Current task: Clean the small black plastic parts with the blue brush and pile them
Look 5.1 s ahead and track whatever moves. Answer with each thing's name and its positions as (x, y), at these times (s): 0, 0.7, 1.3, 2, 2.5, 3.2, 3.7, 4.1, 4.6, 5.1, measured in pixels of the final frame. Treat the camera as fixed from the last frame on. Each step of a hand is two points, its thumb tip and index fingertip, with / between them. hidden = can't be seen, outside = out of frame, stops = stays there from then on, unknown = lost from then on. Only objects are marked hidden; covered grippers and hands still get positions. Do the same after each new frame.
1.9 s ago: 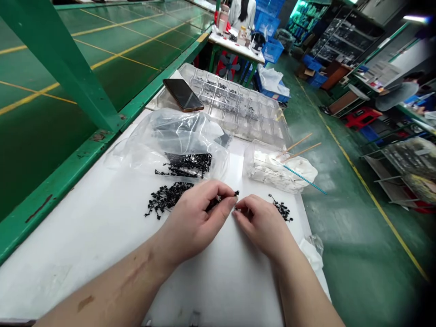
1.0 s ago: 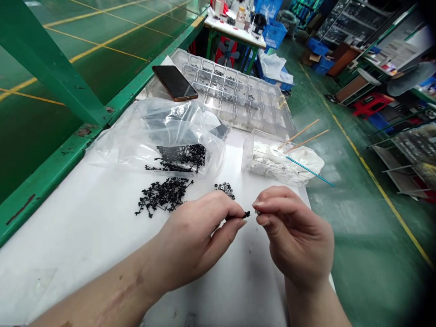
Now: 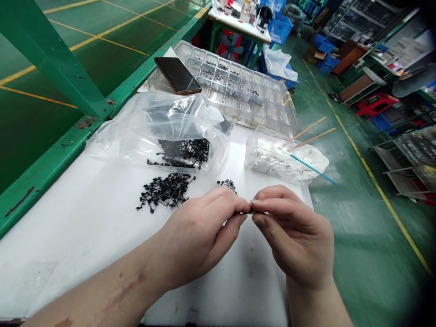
thin blue brush: (309, 166) (309, 166) (309, 166) (309, 166) (309, 166) (309, 166) (309, 166) (313, 166) (320, 161) (322, 162)
black plastic stem part: (247, 212) (246, 213) (249, 208) (247, 208) (246, 204) (237, 196) (236, 194) (234, 193) stops
tiny round black cap: (252, 212) (258, 217) (264, 213) (259, 213) (259, 216) hidden hidden hidden hidden hidden
left hand: (239, 217)/(251, 223) (239, 210)/(244, 212) (245, 208)/(243, 214) (246, 210)/(238, 217) (242, 202)/(241, 210) (237, 199)/(234, 210) (237, 200)/(236, 215) (237, 200)/(232, 211) (224, 193)/(227, 205) (221, 194)/(227, 203)
right hand: (252, 217)/(254, 207) (253, 222)/(258, 219) (259, 220)/(256, 205) (247, 222)/(258, 212) (248, 222)/(257, 215) (258, 208)/(260, 207) (376, 184)/(383, 192) (333, 177)/(336, 183) (367, 176)/(360, 177) (368, 177)/(363, 179)

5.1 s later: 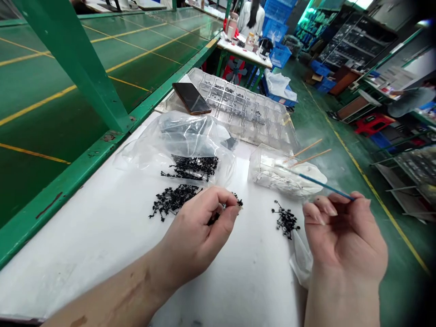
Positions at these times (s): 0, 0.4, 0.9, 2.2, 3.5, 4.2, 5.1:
thin blue brush: (315, 182) (330, 182) (316, 180) (312, 178) (296, 206) stops
left hand: (228, 207)/(234, 215) (229, 210)/(230, 213) (232, 213)/(233, 217) (232, 213)/(235, 220) (233, 213)/(237, 223) (234, 210)/(239, 218) (233, 210)/(239, 215)
right hand: (356, 196)/(353, 198) (370, 194)/(367, 199) (356, 192)/(352, 193) (354, 189)/(347, 196) (349, 201)/(338, 209) (348, 201)/(338, 212) (352, 200)/(343, 213)

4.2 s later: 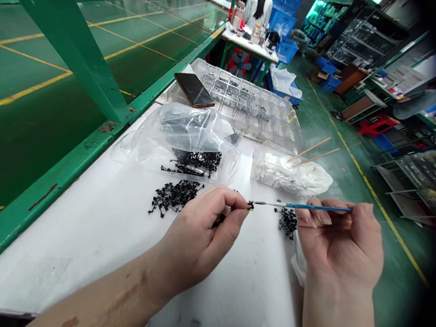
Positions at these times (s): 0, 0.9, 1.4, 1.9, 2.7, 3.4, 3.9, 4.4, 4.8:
thin blue brush: (304, 207) (306, 205) (323, 181) (321, 188) stops
black plastic stem part: (249, 206) (249, 206) hidden hidden (250, 204) (261, 223) (262, 223) (259, 226) (260, 221)
tiny round black cap: hidden hidden hidden hidden hidden (275, 220) (266, 222) (265, 228) hidden
left hand: (241, 209)/(246, 218) (240, 208)/(247, 215) (236, 209)/(238, 211) (234, 202)/(237, 207) (241, 210)/(247, 214) (252, 224)/(257, 233) (253, 225)/(257, 236) (249, 222)/(256, 230) (244, 207)/(243, 208)
right hand: (365, 204)/(351, 216) (369, 203)/(356, 217) (368, 193)/(355, 206) (372, 199)/(371, 203) (238, 223)/(238, 228) (269, 227)/(278, 221) (262, 225)/(268, 220) (259, 233)/(263, 229) (263, 233)/(270, 230)

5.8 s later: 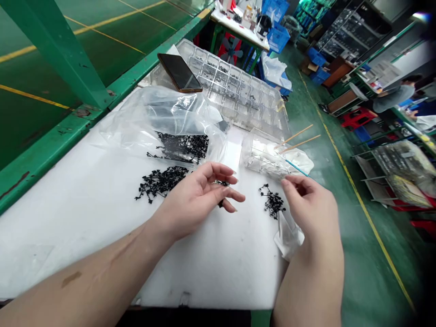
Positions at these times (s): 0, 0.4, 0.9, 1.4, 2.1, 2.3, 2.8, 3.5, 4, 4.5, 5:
thin blue brush: (298, 169) (298, 169) (298, 169) (298, 169) (298, 169) (298, 169) (298, 169) (308, 169) (299, 180) (287, 186) (284, 188)
black plastic stem part: hidden (235, 196) (238, 196) (241, 201) (244, 200) (243, 201) (239, 197) (239, 196) (239, 196) (236, 190) (237, 192)
left hand: (236, 187)/(234, 178) (241, 199)/(243, 187) (242, 199)/(242, 181) (241, 200)/(249, 188) (245, 204)/(242, 202) (244, 204)/(240, 210) (242, 197)/(233, 207) (241, 193)/(232, 202) (237, 197)/(233, 204) (233, 194)/(230, 197) (235, 196)/(231, 201)
right hand: (279, 183)/(281, 183) (242, 209)/(241, 191) (240, 206)/(240, 199) (244, 204)/(244, 205) (246, 202)/(247, 205) (245, 203)/(247, 207) (339, 185)/(354, 190) (329, 180)/(329, 187) (333, 181)/(329, 189) (326, 181)/(320, 192) (322, 181)/(317, 193)

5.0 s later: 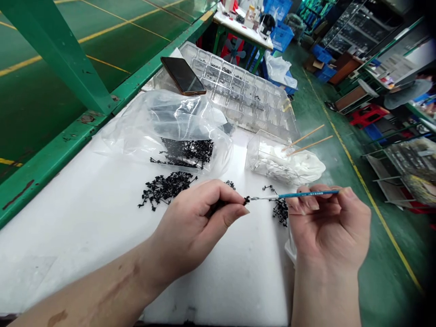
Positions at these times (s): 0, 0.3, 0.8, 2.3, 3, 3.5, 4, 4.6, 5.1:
thin blue brush: (296, 195) (296, 196) (294, 195) (318, 176) stops
black plastic stem part: (245, 201) (246, 201) (246, 202) hidden (242, 192) (248, 205) (251, 209) (249, 210) (258, 200)
tiny round black cap: hidden hidden hidden hidden hidden hidden (257, 208) (250, 210) (271, 204)
left hand: (243, 205)/(240, 212) (243, 205)/(241, 211) (244, 206)/(241, 213) (237, 197)/(232, 199) (239, 197)/(239, 201) (243, 208)/(245, 215) (244, 211)/(244, 219) (240, 207)/(243, 218) (244, 207)/(245, 196)
right hand: (340, 189)/(334, 201) (340, 188)/(336, 201) (337, 187)/(332, 200) (369, 190)/(372, 196) (243, 200)/(245, 202) (264, 214)/(268, 206) (254, 212)/(257, 205) (247, 214)/(246, 209) (269, 206)/(269, 206)

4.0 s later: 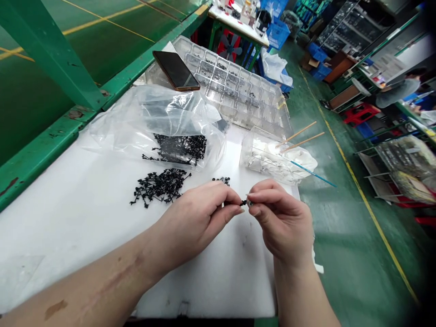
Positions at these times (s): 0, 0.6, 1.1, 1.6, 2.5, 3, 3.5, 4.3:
thin blue brush: (309, 172) (309, 172) (309, 172) (309, 172) (309, 172) (309, 172) (312, 170) (284, 186)
black plastic stem part: (243, 203) (241, 205) (250, 195) (234, 202) (234, 196) hidden hidden (233, 193)
tiny round black cap: (249, 203) (242, 205) (262, 198) hidden hidden hidden hidden hidden
left hand: (236, 206)/(236, 214) (232, 203)/(235, 213) (236, 202)/(238, 191) (238, 196)/(232, 200) (236, 200)/(229, 210) (230, 195)/(224, 205) (232, 197)/(225, 207) (234, 197)/(226, 208)
right hand: (246, 206)/(249, 200) (239, 209)/(238, 204) (260, 201)/(260, 200) (233, 213)/(234, 210) (228, 213)/(226, 216) (356, 192)/(361, 196) (338, 180)/(337, 185) (333, 180)/(325, 182)

